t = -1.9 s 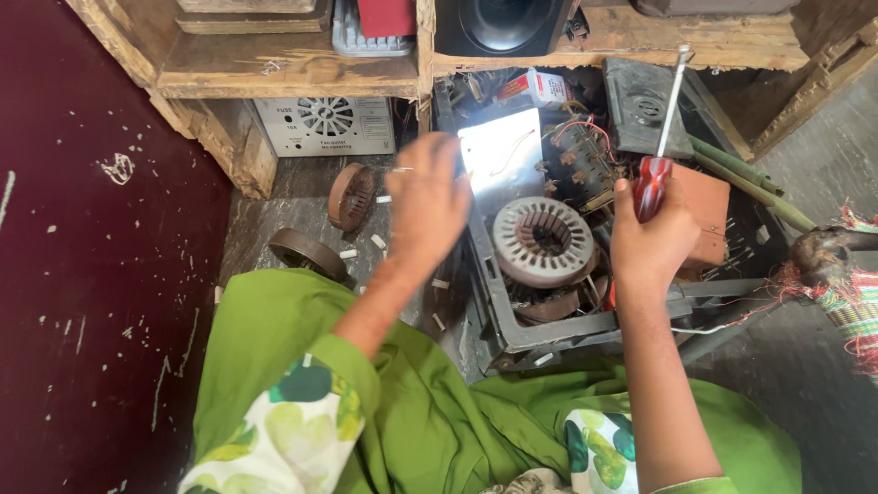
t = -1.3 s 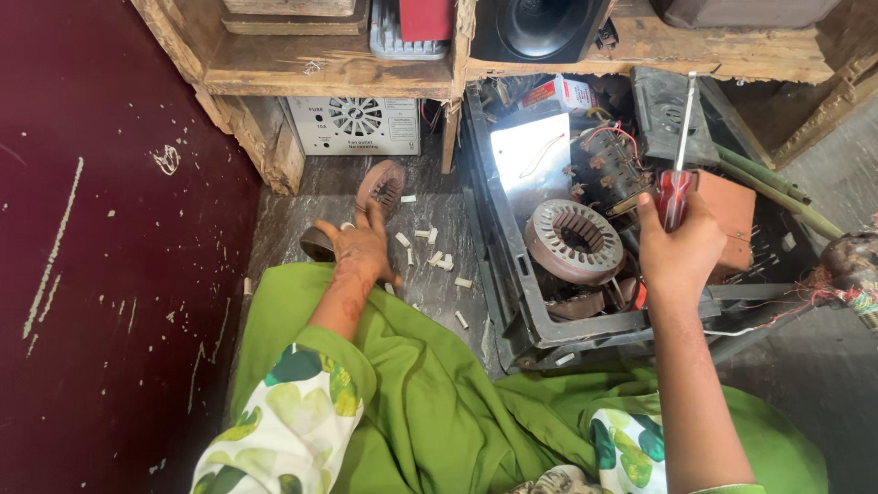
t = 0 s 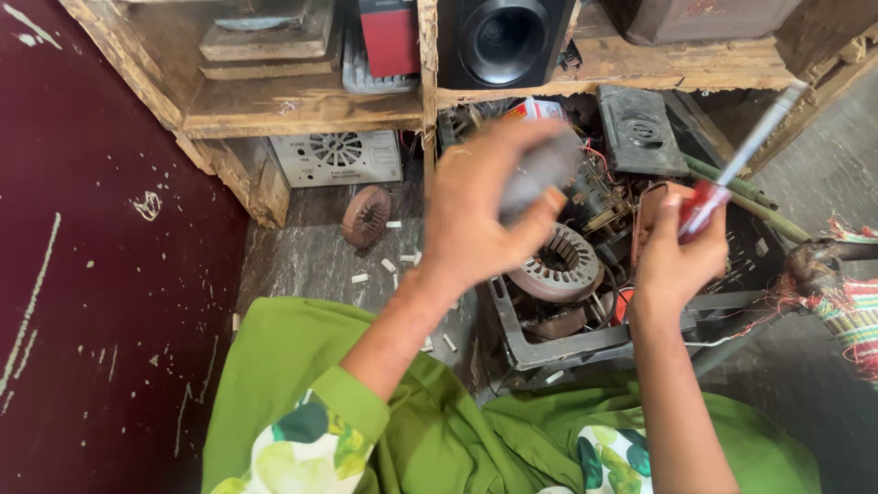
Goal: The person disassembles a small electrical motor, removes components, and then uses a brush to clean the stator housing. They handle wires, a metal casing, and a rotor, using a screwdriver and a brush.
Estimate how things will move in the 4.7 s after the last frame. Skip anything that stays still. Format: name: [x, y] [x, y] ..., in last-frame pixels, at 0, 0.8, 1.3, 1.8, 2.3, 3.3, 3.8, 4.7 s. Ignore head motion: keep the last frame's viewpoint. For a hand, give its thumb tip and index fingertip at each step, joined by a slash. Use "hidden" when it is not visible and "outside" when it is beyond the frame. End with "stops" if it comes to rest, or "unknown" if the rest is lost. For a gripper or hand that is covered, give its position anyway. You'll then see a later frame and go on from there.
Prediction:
red-handled screwdriver: [720, 187] [705, 194] [702, 195] [692, 191] [728, 197] [712, 190] [710, 186] [693, 194]
dark-sided stator ring: [538, 172] [563, 247] stops
rusty stator ring: [366, 217] [369, 211] [360, 216] [331, 207] [582, 199] [600, 236] stops
shiny plate with red wire: [498, 176] [498, 176] [498, 176] [498, 176] [498, 176] [515, 181] [519, 177] [474, 48]
left hand: [548, 192]/[544, 128] [384, 222]/[338, 201] [394, 223]/[373, 222] [338, 194]/[339, 193] [580, 247]/[561, 196] [510, 176]/[481, 137] [503, 177]/[505, 164] [432, 36]/[419, 41]
right hand: [670, 197]/[680, 196] [661, 210]/[677, 206] [659, 210]/[683, 203] [649, 211]/[665, 208] [677, 208]/[685, 211] [667, 218]/[686, 200] [663, 214]/[670, 201] [649, 222]/[653, 210]

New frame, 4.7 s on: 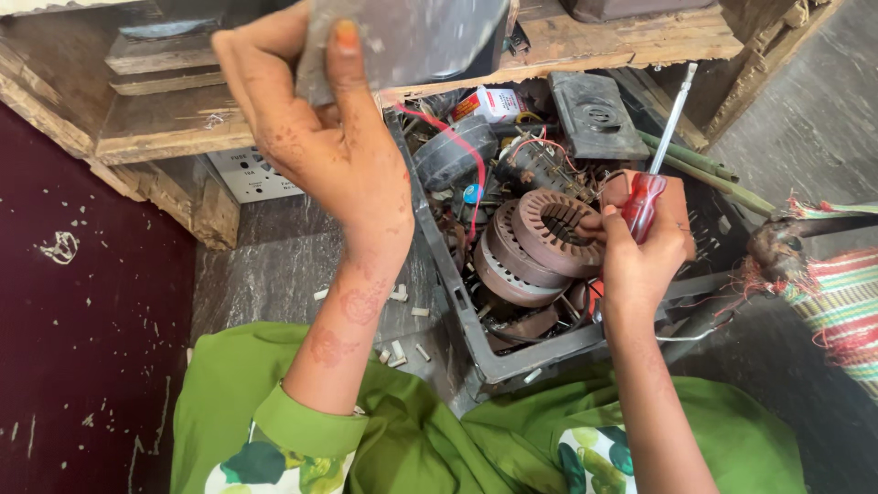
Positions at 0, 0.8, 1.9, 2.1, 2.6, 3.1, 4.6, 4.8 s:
shiny plate with red wire: [405, 41] [525, 127] stops
small motor part with blue cap: [475, 195] [475, 195] hidden hidden [484, 190] [472, 195] [468, 175] [465, 176]
left hand: [343, 34]/[330, 41] [438, 180]/[406, 141] [464, 210]/[475, 187] [472, 199]/[476, 186] [468, 197]/[474, 179] [459, 216]/[467, 188] [457, 210]/[445, 190] [455, 204]/[447, 191]

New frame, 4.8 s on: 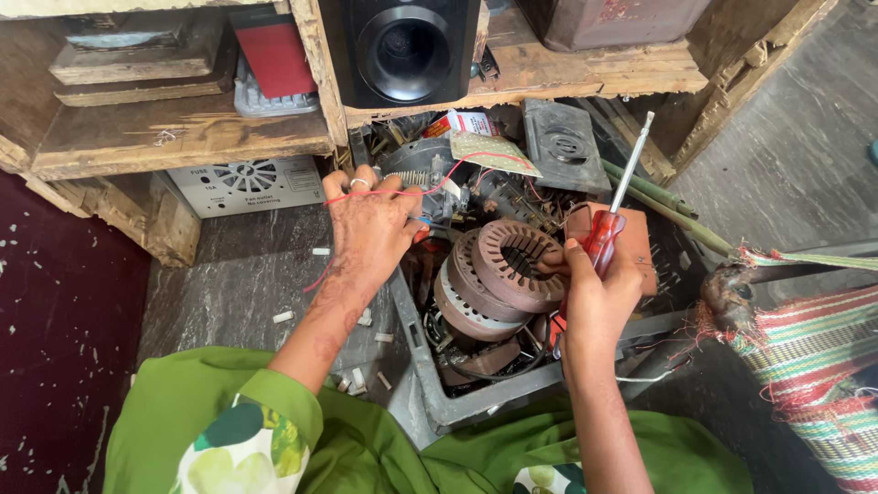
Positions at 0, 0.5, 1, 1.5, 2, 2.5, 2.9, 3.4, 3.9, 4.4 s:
red-handled screwdriver: [612, 213] [609, 214] [602, 212] [538, 233] [470, 310] [435, 240] [622, 171] [638, 211] [640, 210] [645, 214]
dark-sided stator ring: [484, 288] [484, 288] [484, 288] [484, 288] [484, 288] [484, 288] [484, 288] [497, 234] [471, 237] [491, 239]
rusty stator ring: [520, 265] [522, 263] [521, 261] [513, 263] [534, 260] [525, 231] [557, 209] [554, 201] stops
left hand: [421, 228]/[413, 215] [415, 225]/[413, 202] [434, 242]/[430, 208] [438, 205]/[443, 176] [432, 225]/[447, 198] [412, 220]/[420, 174] [412, 223]/[426, 174] [476, 252]/[499, 229] [487, 313]/[510, 321] [510, 257]/[525, 220]
right hand: [573, 242]/[572, 234] [571, 243]/[571, 235] [567, 243]/[568, 237] [506, 276]/[522, 265] [479, 360]/[498, 249] [439, 294]/[437, 230] [572, 215]/[575, 196] [602, 228]/[613, 226] [598, 225]/[609, 224] [603, 229]/[611, 232]

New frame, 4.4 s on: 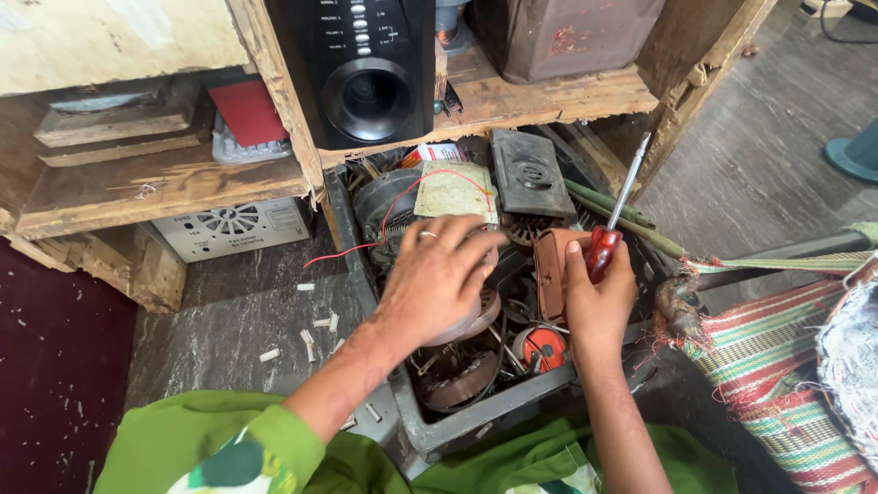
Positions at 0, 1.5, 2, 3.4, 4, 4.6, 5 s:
red-handled screwdriver: [609, 229] [459, 243] [473, 240] [559, 180] [590, 138] [534, 209] [524, 223]
dark-sided stator ring: [466, 263] [413, 200] stops
grey plastic crate: [501, 299] [496, 255] [494, 264] [499, 263] [502, 259] stops
dark grey cover plate: [530, 173] [530, 173] [530, 173] [541, 148] [564, 109] [495, 202] [462, 245]
left hand: [484, 280]/[495, 244] [357, 197]/[318, 172] [404, 252]/[396, 235] [470, 313]/[447, 308] [471, 312]/[445, 307] [471, 306]/[446, 302] [474, 303]/[450, 299]
right hand: [572, 246]/[580, 249] [455, 250]/[468, 246] [461, 254]/[475, 251] [550, 186]/[572, 185] [580, 152]/[595, 157] [550, 232]/[542, 206] [549, 245]/[542, 223]

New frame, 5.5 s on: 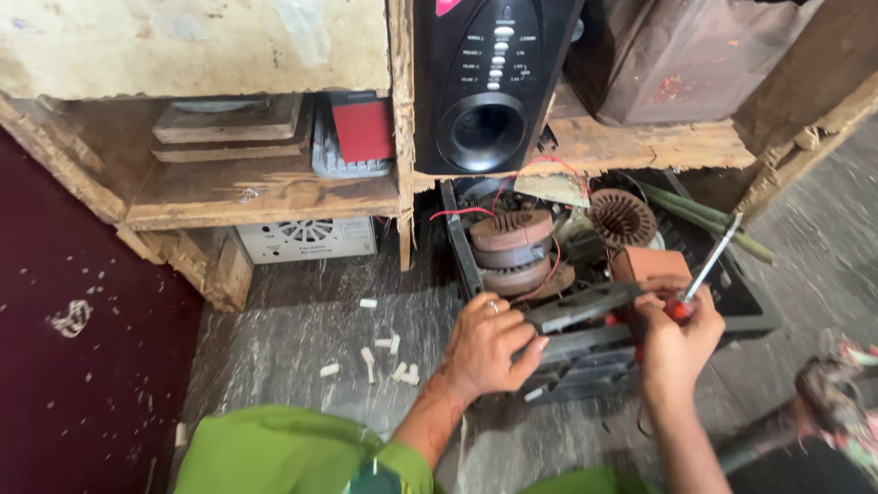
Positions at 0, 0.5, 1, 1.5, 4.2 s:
red-handled screwdriver: [687, 295] [631, 273] [592, 224] [818, 214] outside
grey plastic crate: [597, 295] [599, 271] [589, 257] [563, 258] [563, 258]
dark grey cover plate: [583, 305] [561, 291] [547, 254] [568, 248] hidden
left hand: [543, 342]/[523, 343] [533, 321]/[512, 324] [532, 279]/[517, 262] [372, 200]/[365, 143] outside
right hand: [642, 303]/[651, 287] [630, 280]/[629, 275] [595, 239]/[602, 218] [764, 238]/[784, 198] outside

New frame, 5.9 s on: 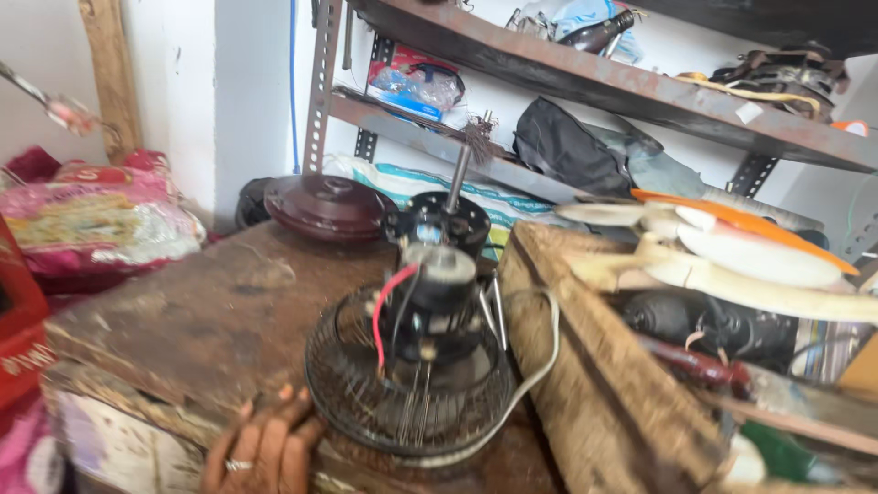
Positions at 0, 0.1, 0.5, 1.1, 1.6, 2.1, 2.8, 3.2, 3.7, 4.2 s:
red-handled screwdriver: hidden hidden hidden outside outside [495, 432] [550, 442] [556, 410] [546, 412] [415, 212]
fan motor with wire grille: [423, 343] [423, 343] [423, 343] [423, 343] [431, 354] [424, 353] [420, 371] [421, 388] [377, 340] [373, 143]
left hand: [315, 439]/[308, 417] [310, 451]/[312, 437] outside/[311, 464] outside/[309, 486] [429, 450]/[444, 319] [433, 424]/[442, 323] [422, 448]/[424, 344] [423, 466]/[424, 358] [377, 389]/[377, 337] [390, 179]/[371, 129]

